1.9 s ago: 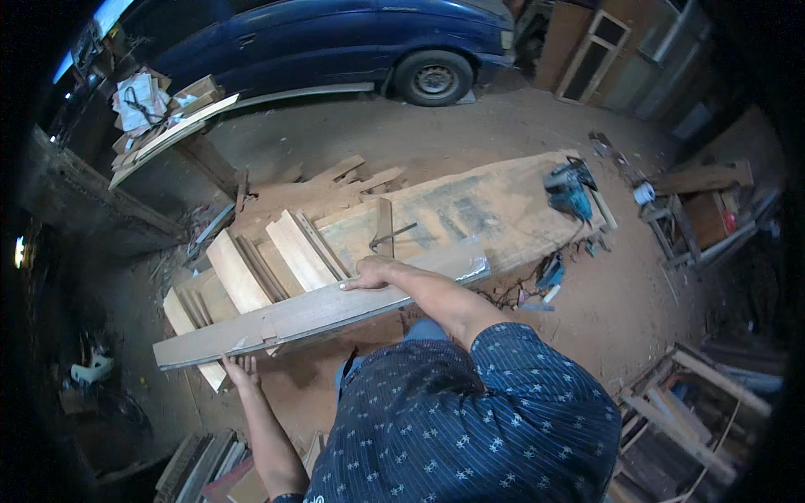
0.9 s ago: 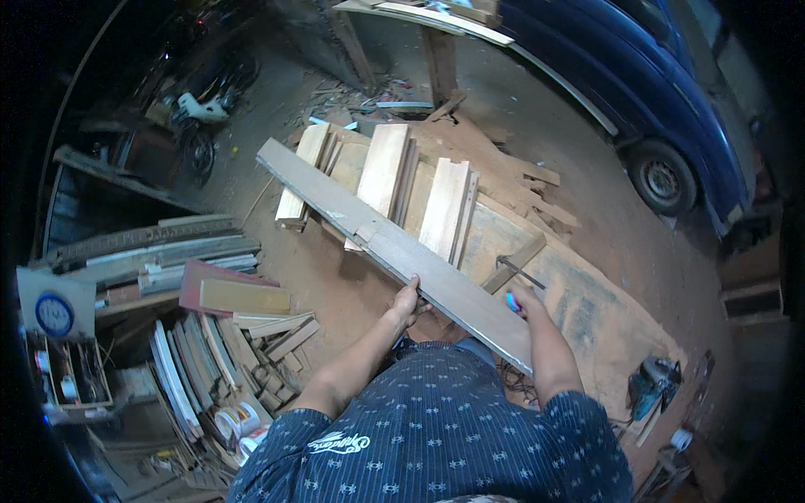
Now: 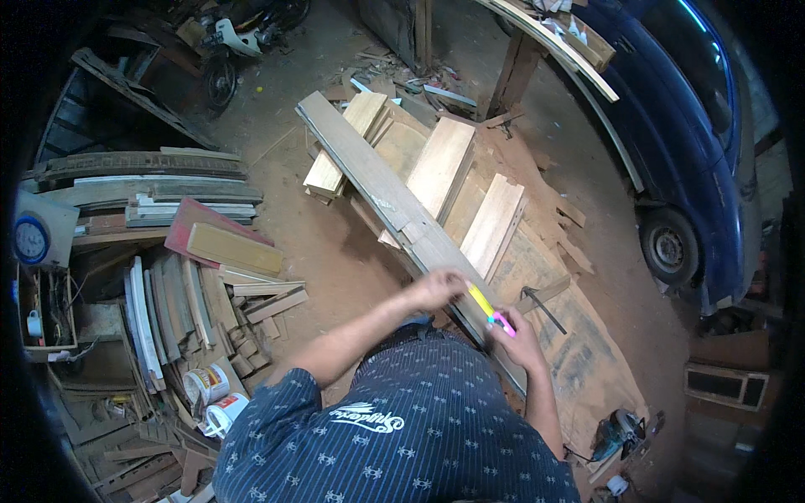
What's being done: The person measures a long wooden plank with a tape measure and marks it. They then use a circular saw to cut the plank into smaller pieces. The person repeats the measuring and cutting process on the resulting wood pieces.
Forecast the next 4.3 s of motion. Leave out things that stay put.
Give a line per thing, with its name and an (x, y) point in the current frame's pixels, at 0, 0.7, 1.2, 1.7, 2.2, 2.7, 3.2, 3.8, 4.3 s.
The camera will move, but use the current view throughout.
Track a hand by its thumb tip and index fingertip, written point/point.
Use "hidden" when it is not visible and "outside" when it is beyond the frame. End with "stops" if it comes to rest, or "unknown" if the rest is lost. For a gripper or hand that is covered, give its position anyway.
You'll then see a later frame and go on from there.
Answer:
long weathered wooden plank: (415, 226) (395, 213) (408, 220) (419, 227) (417, 226) (414, 221) (413, 223) (404, 216) (397, 193)
pink and blue tape measure: (499, 323) (435, 243) (452, 264) (450, 271) (450, 271) (451, 270) (498, 299) (517, 328) hidden
left hand: (466, 280)/(466, 279) (400, 223)/(380, 217) (408, 234)/(385, 220) (413, 242)/(381, 222) (412, 241)/(381, 222) (412, 241)/(384, 220) (386, 201)/(389, 211) (355, 184)/(380, 180) (358, 157)/(375, 156)
right hand: (493, 328)/(499, 315) (432, 230)/(430, 242) (439, 260)/(446, 257) (437, 268)/(446, 264) (436, 268)/(445, 263) (438, 265)/(443, 259) (483, 300)/(493, 281) (489, 329)/(506, 313) (479, 290)/(494, 274)

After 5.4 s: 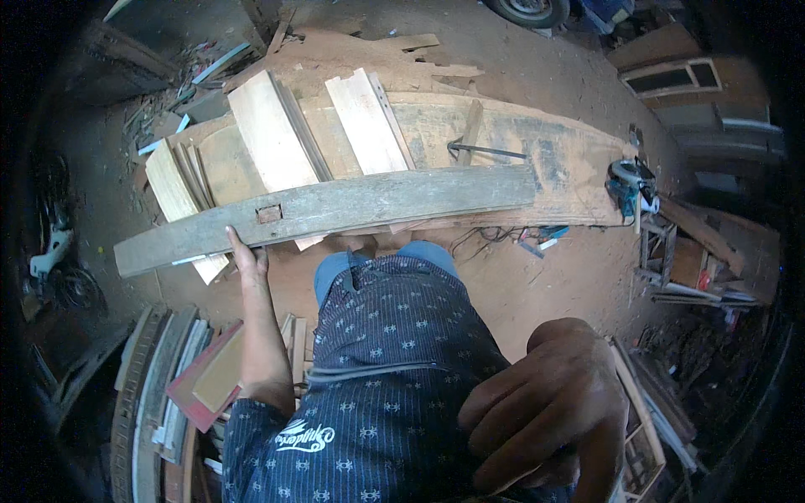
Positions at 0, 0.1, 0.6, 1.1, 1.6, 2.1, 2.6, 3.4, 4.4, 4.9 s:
long weathered wooden plank: (324, 209) (323, 209) (320, 210) (320, 212) (321, 211) (322, 210) (319, 209) (294, 218) (294, 218) (282, 209)
pink and blue tape measure: hidden hidden hidden hidden hidden hidden (381, 191) (360, 129) stops
wooden stick with metal crossbar: (469, 138) (469, 138) (469, 138) (469, 138) (469, 138) (469, 138) (469, 138) (468, 134) (246, 129) (251, 128)
left hand: (227, 228)/(238, 220) (225, 230)/(237, 222) (225, 231)/(239, 224) (229, 231)/(241, 224) (229, 231)/(242, 223) (229, 232)/(241, 224) (230, 231)/(241, 224) (244, 261)/(251, 260) (270, 281)/(280, 280) (215, 244)/(235, 240)
right hand: outside (535, 500)/outside (555, 489)/(525, 501) outside outside outside (369, 159)/(354, 156) (453, 147)/(463, 145) (266, 125)/(266, 119) (333, 239)/(306, 185)

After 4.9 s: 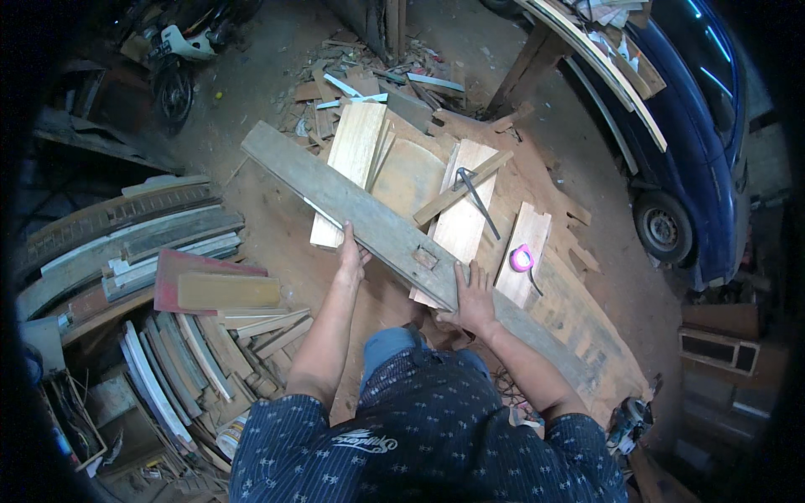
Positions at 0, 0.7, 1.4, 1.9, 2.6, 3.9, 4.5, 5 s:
long weathered wooden plank: (409, 248) (443, 264) (500, 335) (518, 338) (494, 363) (577, 385) (551, 403) (627, 401)
teal circular saw: (628, 424) (628, 424) (628, 424) (628, 424) (628, 424) (628, 424) (628, 424) (616, 479)
left hand: (348, 223)/(358, 233) (450, 291)/(439, 293) (464, 346)/(484, 312) (444, 341)/(461, 323) (481, 379)/(496, 367) (525, 468)/(535, 429) (534, 475)/(536, 447) (605, 463)/(621, 431)
right hand: (443, 312)/(462, 262) (529, 374)/(538, 315) (598, 398)/(609, 359) (617, 377)/(624, 363) (607, 367)/(594, 361) (612, 415)/(600, 408) (604, 403)/(605, 397) (613, 484)/(612, 480)

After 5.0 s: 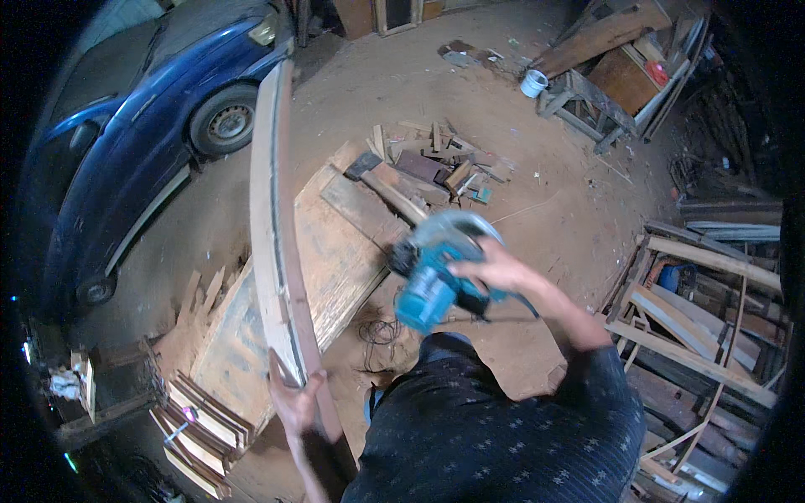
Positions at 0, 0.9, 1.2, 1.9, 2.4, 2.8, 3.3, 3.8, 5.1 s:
long weathered wooden plank: (282, 283) (382, 212) (401, 205) (422, 189) (416, 184) (417, 180) (419, 178) (421, 175) (428, 175)
teal circular saw: (443, 269) (516, 325) (512, 314) (492, 262) (448, 234) (441, 231) (433, 220) (420, 205) (399, 185)
left hand: (322, 374)/(273, 347) (415, 222)/(402, 185) (359, 206)/(340, 192) (359, 243)/(339, 238) (358, 244)/(341, 239) (359, 244)/(341, 239) (360, 247)/(344, 242) (360, 250)/(344, 246) (355, 250)/(339, 246)
right hand: (455, 274)/(456, 265) (521, 335)/(522, 328) (511, 334)/(512, 326) (498, 295)/(500, 283) (455, 277)/(459, 255) (446, 273)/(451, 251) (435, 259)/(440, 239) (418, 245)/(426, 223) (389, 216)/(397, 200)

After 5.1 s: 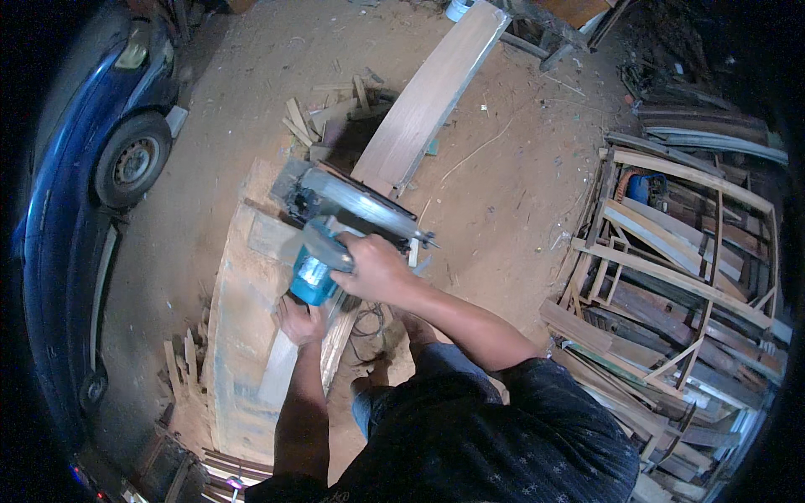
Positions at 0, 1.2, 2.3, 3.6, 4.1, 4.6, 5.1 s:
long weathered wooden plank: (369, 186) (344, 235) (329, 250) stops
teal circular saw: (337, 225) (397, 266) (327, 258) (317, 278) (313, 298) (316, 299) (314, 286)
left hand: (311, 293)/(292, 292) (309, 282)/(292, 274) (308, 287)/(337, 271) (285, 297)/(325, 287) (262, 295)/(296, 286) (260, 292)/(298, 292) (287, 297)/(304, 295)
right hand: (339, 275)/(342, 245) (405, 294)/(405, 264) (367, 318)/(363, 308) (325, 337)/(329, 329) (309, 350)/(332, 329) (321, 347)/(325, 333) (331, 346)/(332, 333)

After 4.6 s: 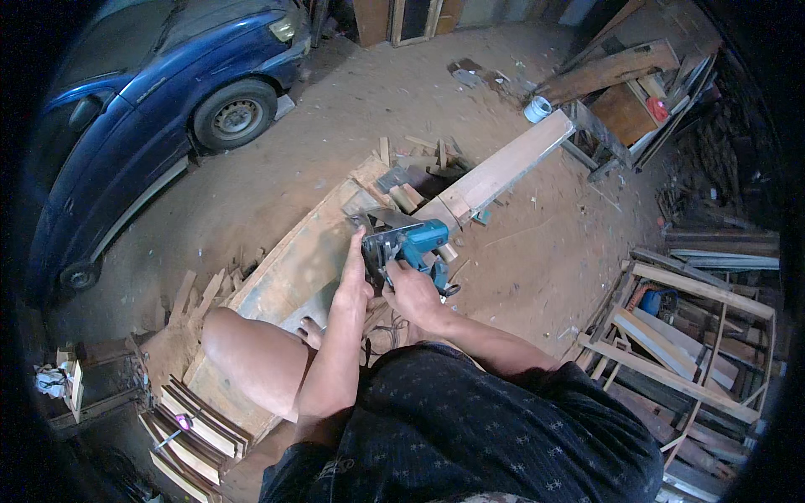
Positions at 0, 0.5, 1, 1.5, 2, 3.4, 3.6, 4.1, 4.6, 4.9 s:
teal circular saw: (400, 246) (396, 243) (398, 244) (398, 244) (394, 248) (476, 267) (465, 267) (455, 256) (447, 248) (440, 240)
left hand: (361, 226)/(387, 239) (367, 248)/(378, 254) (365, 250)/(384, 266) (366, 250)/(382, 259) (360, 451)/(387, 440) (405, 255)/(374, 235) (405, 258)/(372, 236) (387, 264)/(359, 246) stops
right hand: (385, 284)/(394, 274) (394, 287)/(397, 279) (395, 273)/(379, 284) (390, 273)/(382, 294) (401, 299)/(401, 291) (481, 297)/(485, 286) (473, 301)/(476, 287) (461, 292)/(464, 278) (453, 283)/(457, 268) (449, 274)/(450, 262)

